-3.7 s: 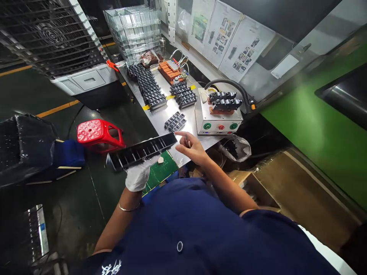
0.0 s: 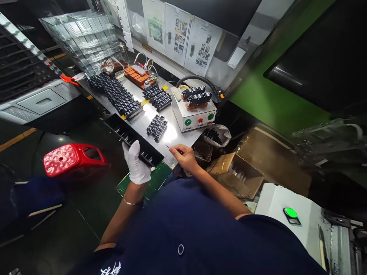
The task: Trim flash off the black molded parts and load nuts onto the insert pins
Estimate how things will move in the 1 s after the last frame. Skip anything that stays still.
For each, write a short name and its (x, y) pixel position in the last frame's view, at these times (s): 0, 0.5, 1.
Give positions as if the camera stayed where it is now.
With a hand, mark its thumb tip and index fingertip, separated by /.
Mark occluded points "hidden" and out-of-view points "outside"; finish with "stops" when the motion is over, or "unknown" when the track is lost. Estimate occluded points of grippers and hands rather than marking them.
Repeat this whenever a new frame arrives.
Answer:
long black molded plastic part: (148, 141) (150, 147) (157, 169)
right hand: (168, 149)/(169, 153) (167, 163)/(166, 164) (169, 129)/(172, 134)

